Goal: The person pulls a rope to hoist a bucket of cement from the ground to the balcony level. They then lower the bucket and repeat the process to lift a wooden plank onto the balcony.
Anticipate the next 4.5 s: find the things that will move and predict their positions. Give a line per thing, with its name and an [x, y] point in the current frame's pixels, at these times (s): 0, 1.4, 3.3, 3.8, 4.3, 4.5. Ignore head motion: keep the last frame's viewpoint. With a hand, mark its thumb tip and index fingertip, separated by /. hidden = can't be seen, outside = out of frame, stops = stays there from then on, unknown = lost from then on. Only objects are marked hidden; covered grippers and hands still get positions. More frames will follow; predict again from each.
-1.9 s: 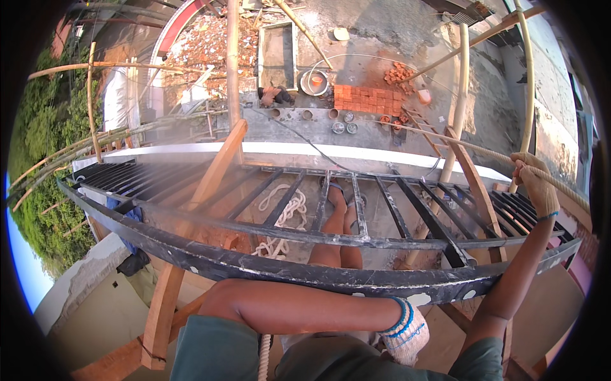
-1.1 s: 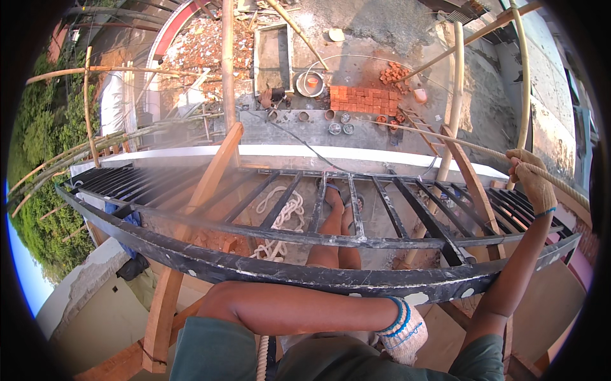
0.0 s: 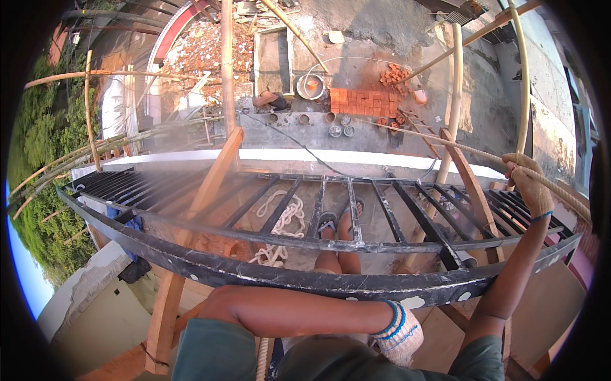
left hand: [402, 361]/[393, 350] [398, 363]/[380, 349] [398, 363]/[380, 353] stops

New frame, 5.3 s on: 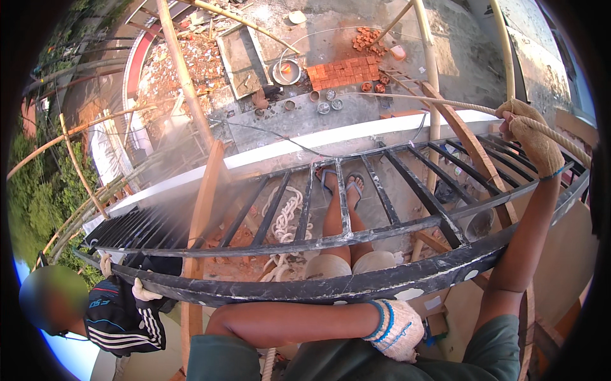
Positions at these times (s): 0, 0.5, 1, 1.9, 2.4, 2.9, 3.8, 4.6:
thick beige rope with hook: [508, 116] [505, 116] [476, 181] [345, 140] [288, 89] [231, 131] [194, 272] [270, 355]
left hand: [411, 353]/[396, 342] [410, 352]/[394, 342] [414, 345]/[401, 336] [424, 340]/[403, 340] [421, 343]/[398, 343] [423, 341]/[406, 338] outside unknown
right hand: [504, 109]/[501, 118] [499, 113]/[498, 120] [445, 196]/[444, 177] [313, 155]/[341, 143] [253, 125]/[260, 95] [219, 161]/[244, 146] [228, 186]/[242, 165] [261, 246]/[275, 211]

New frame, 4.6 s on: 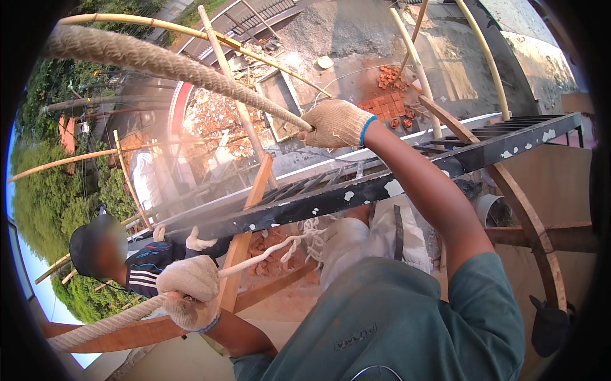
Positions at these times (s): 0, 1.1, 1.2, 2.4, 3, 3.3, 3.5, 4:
thick beige rope with hook: [304, 126] [291, 122] [287, 121] [237, 37] outside outside outside outside
left hand: [175, 295]/[209, 295] [225, 299]/[260, 305] [222, 294]/[257, 301] [338, 195]/[350, 213] [336, 251]/[337, 249] [244, 330]/[238, 254] unknown
right hand: [304, 138]/[311, 133] [286, 134]/[290, 128] [284, 132]/[287, 126] unknown

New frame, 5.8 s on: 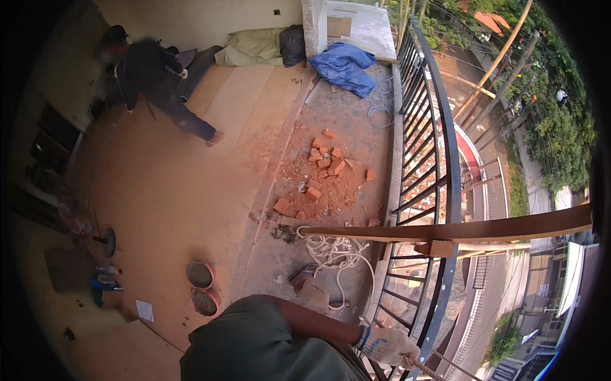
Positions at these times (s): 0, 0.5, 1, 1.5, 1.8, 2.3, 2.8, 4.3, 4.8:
thick beige rope with hook: [425, 368] [429, 380] outside outside [429, 370] outside outside [498, 296] outside
left hand: [400, 364]/[408, 360] [26, 239]/[30, 265] [387, 279]/[420, 254] outside outside/[478, 380] outside [452, 379]/[443, 379] [451, 274]/[447, 271] [453, 343]/[453, 340]

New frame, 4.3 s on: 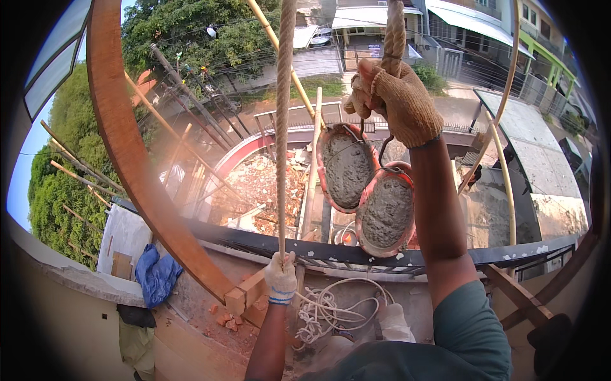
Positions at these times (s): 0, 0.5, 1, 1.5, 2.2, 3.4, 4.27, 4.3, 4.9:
thick beige rope with hook: [282, 229] [392, 242] [406, 357] [384, 366] [391, 354] [423, 305] [429, 306] [428, 300] [371, 269]
pair of red cement buckets: [368, 189] hidden outside outside [392, 370] stops
left hand: [290, 255]/[288, 258] [377, 225]/[376, 221] [312, 236]/[311, 239] [298, 259]/[292, 268] [350, 328]/[346, 331] [324, 324]/[321, 323] [382, 327]/[375, 322] [380, 326]/[374, 321] [396, 304]/[394, 285]

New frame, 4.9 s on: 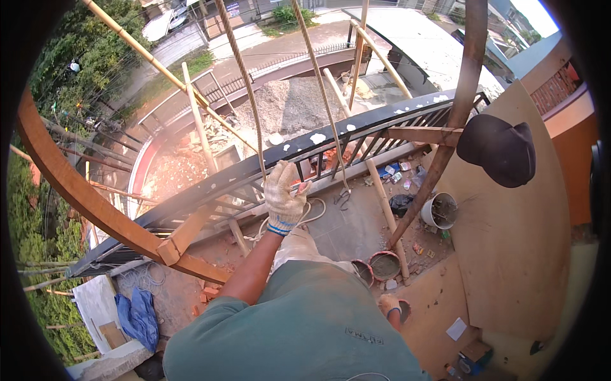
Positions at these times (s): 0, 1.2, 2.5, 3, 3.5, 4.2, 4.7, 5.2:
thick beige rope with hook: [262, 162] [347, 132] outside [276, 35] [286, 66] [295, 74] [281, 97] [275, 132]
left hand: [306, 184]/[290, 165] [237, 193]/[241, 199] [263, 254]/[269, 256] [257, 243]/[263, 246] [253, 275]/[261, 278] [256, 200]/[260, 205] [250, 192]/[256, 198] [271, 188]/[276, 192]
right hand: [380, 298]/[376, 299] [341, 162]/[346, 163] outside [267, 35]/[271, 41] [277, 59]/[279, 65] [291, 81]/[296, 86] [285, 106]/[291, 106] [282, 128]/[282, 129]

